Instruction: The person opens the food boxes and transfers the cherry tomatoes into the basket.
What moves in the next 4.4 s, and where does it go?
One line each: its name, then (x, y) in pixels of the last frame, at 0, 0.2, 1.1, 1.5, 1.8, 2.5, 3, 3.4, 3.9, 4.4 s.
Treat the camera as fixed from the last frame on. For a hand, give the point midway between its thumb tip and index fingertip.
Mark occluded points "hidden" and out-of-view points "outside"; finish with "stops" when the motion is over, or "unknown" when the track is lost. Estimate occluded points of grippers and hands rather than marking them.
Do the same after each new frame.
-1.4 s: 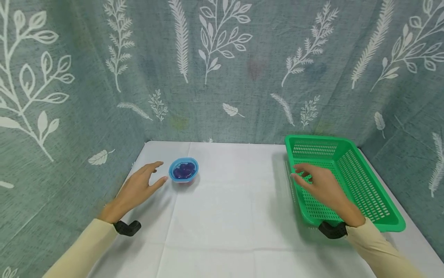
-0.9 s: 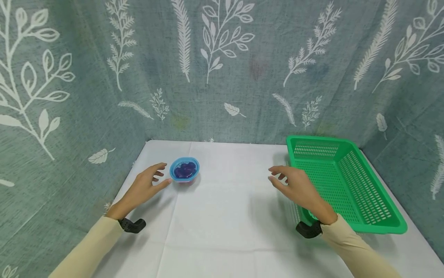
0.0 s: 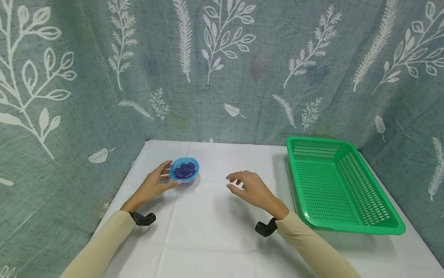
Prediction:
right hand: (219, 183) (209, 185) (186, 180) (184, 179) (181, 179) (181, 176) (182, 180) (181, 180) (182, 180) (185, 180)

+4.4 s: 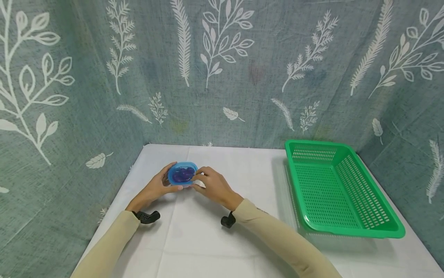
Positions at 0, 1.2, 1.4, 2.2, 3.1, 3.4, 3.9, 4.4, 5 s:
blue plastic lid: (183, 174) (183, 174) (183, 174) (195, 167) (221, 157) (225, 159) (228, 161) stops
right hand: (184, 184) (182, 184) (182, 183) (196, 177) (220, 166) (223, 166) (225, 168) (228, 169) (219, 166)

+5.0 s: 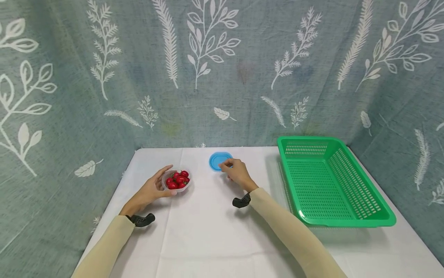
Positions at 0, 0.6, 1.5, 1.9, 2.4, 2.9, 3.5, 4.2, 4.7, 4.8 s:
red cherry tomato: (180, 180) (180, 180) (180, 180) (179, 180) (177, 180) (176, 180) (177, 178) (185, 170) (205, 160) (208, 159)
right hand: (212, 166) (190, 172) (171, 180) (169, 181) (169, 184) (168, 181) (169, 177) (176, 171) (196, 162) (198, 161)

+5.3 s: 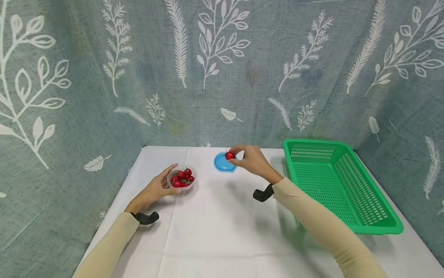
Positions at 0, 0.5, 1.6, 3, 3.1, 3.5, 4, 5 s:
red cherry tomato: (230, 156) (247, 155) (285, 149) (308, 157) (308, 158) (309, 161) (304, 166) (304, 166)
right hand: (220, 157) (237, 156) (275, 151) (298, 158) (298, 159) (299, 162) (297, 158) (257, 154)

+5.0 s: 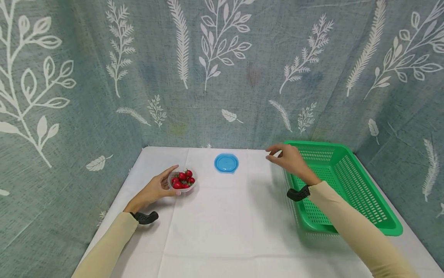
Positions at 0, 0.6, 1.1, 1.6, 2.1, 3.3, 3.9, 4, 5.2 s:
red cherry tomato: (178, 185) (178, 185) (178, 185) (178, 185) (178, 185) (177, 184) (176, 184) (176, 184) (194, 171)
right hand: (258, 155) (230, 157) (207, 163) (191, 174) (181, 183) (169, 185) (168, 186) (169, 186) (184, 171)

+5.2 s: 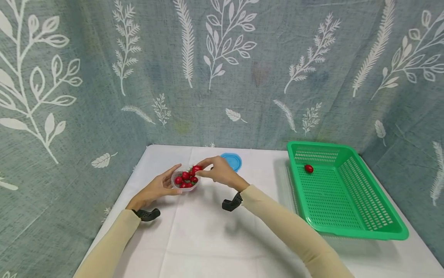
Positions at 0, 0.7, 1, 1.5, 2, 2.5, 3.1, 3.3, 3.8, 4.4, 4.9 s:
red cherry tomato: (197, 170) (214, 164) (223, 163) (237, 160) (251, 157) (269, 154) (290, 154) (296, 155) (307, 157) (315, 162) (319, 168)
right hand: (188, 170) (205, 166) (214, 164) (227, 161) (241, 159) (260, 156) (280, 156) (286, 156) (296, 158) (306, 163) (309, 169)

